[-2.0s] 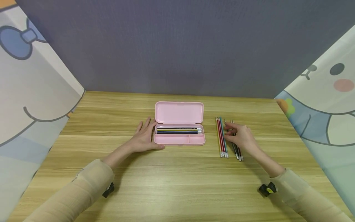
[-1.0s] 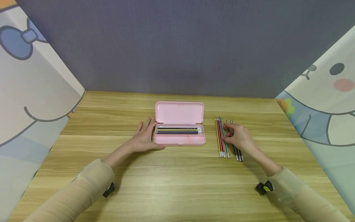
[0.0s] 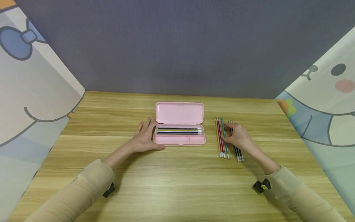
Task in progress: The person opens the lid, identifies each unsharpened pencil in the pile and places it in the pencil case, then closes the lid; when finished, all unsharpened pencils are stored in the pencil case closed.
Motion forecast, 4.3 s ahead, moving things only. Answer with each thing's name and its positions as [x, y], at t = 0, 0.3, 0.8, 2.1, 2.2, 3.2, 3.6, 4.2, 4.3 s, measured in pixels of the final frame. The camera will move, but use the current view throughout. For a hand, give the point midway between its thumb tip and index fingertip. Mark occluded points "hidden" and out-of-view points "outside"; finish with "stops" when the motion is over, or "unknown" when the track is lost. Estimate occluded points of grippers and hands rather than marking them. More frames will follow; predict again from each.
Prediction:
teal pencil: [225, 138] [225, 138] [225, 137] [227, 136] [227, 135] [211, 117] [195, 112] [181, 117] hidden
right hand: [226, 133] [227, 133] [227, 133] [229, 132] [229, 131] [211, 113] [193, 110] [179, 117] unknown

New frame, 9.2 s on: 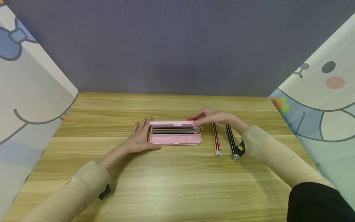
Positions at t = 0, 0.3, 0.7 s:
right hand: [190, 122] [189, 126] [189, 130]

